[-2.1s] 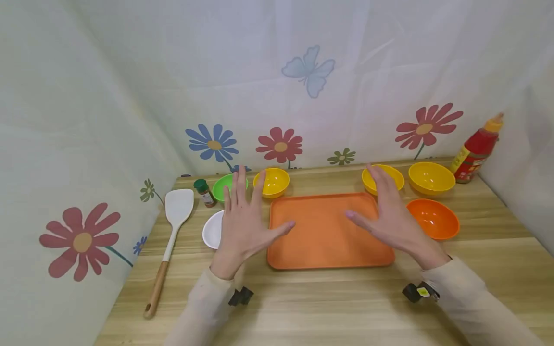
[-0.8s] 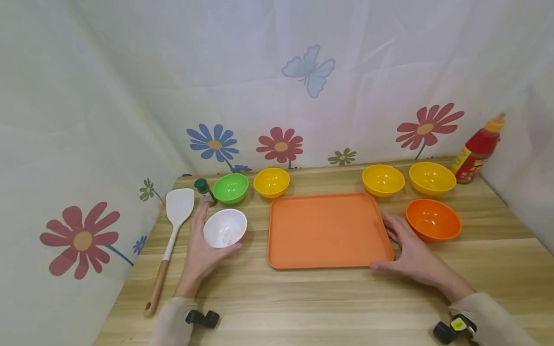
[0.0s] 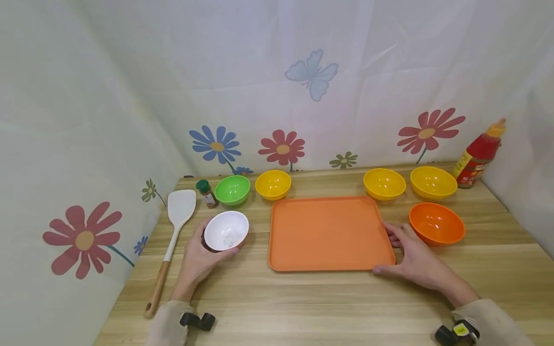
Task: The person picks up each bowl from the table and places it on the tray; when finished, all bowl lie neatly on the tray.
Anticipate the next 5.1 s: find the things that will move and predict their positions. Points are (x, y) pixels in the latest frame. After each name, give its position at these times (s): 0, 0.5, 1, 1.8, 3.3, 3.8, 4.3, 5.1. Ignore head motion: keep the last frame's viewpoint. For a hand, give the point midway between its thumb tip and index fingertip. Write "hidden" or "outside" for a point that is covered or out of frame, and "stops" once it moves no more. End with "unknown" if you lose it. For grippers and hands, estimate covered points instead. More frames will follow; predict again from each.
white bowl: (227, 232) (233, 231) (253, 222) (290, 203) (352, 192) (358, 196) (365, 199) (365, 199)
left hand: (223, 231) (229, 231) (247, 221) (282, 202) (342, 191) (347, 195) (354, 197) (347, 193)

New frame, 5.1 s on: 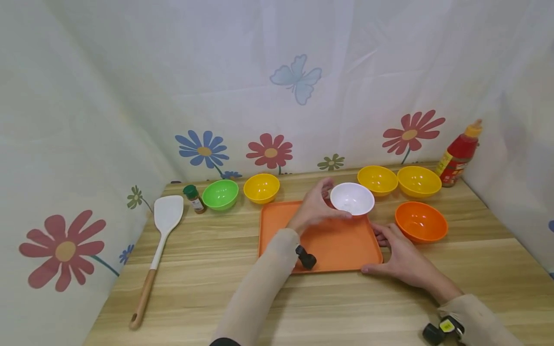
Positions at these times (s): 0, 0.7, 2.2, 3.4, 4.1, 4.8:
left hand: (335, 194) (306, 175) (252, 186) (255, 185) stops

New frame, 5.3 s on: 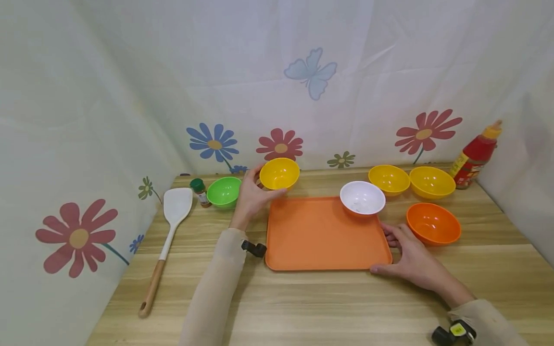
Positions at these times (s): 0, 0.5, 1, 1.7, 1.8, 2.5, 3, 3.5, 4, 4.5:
small yellow bowl: (280, 174) (287, 171) (298, 178) (316, 192) (317, 194) (318, 199) stops
left hand: (269, 175) (276, 171) (287, 176) (305, 191) (307, 193) (307, 197) (308, 199) (303, 189) (277, 167) (244, 166)

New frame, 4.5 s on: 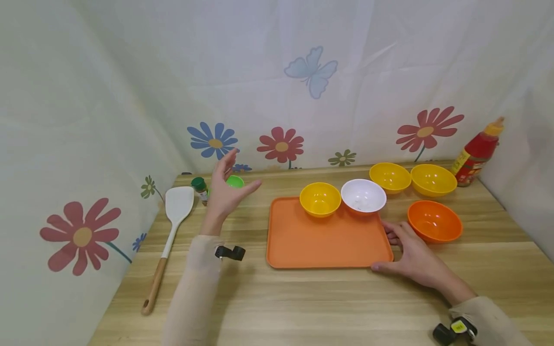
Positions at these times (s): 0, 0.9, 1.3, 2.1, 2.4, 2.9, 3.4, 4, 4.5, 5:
green bowl: (233, 184) (233, 184) (233, 184) (232, 189) (232, 189) (237, 187) (246, 186) (266, 193) (276, 199) (280, 201)
left hand: (244, 165) (230, 177) (230, 179) (227, 186) (227, 189) (233, 188) (241, 186) (261, 192) (270, 199) (274, 201)

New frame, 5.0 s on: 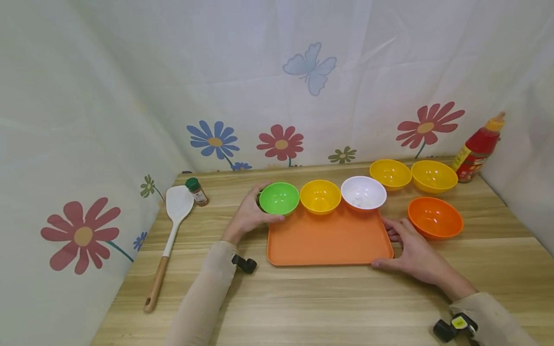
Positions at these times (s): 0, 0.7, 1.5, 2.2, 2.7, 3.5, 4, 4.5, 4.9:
left hand: (274, 199) (273, 198) (271, 196) (264, 187) (247, 188) (260, 231) (270, 240) stops
right hand: (367, 237) (367, 237) (367, 237) (367, 237) (367, 237) (366, 237) (367, 237) (368, 234) (382, 218)

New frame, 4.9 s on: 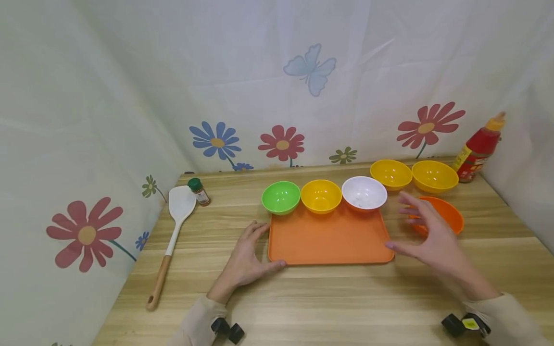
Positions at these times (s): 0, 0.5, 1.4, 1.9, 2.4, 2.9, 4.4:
orange bowl: (441, 213) (441, 213) (441, 213) (436, 219) (435, 216) (413, 210) (317, 212)
right hand: (383, 217) (426, 197) (431, 210) (428, 214) (427, 212) (407, 207) (317, 210)

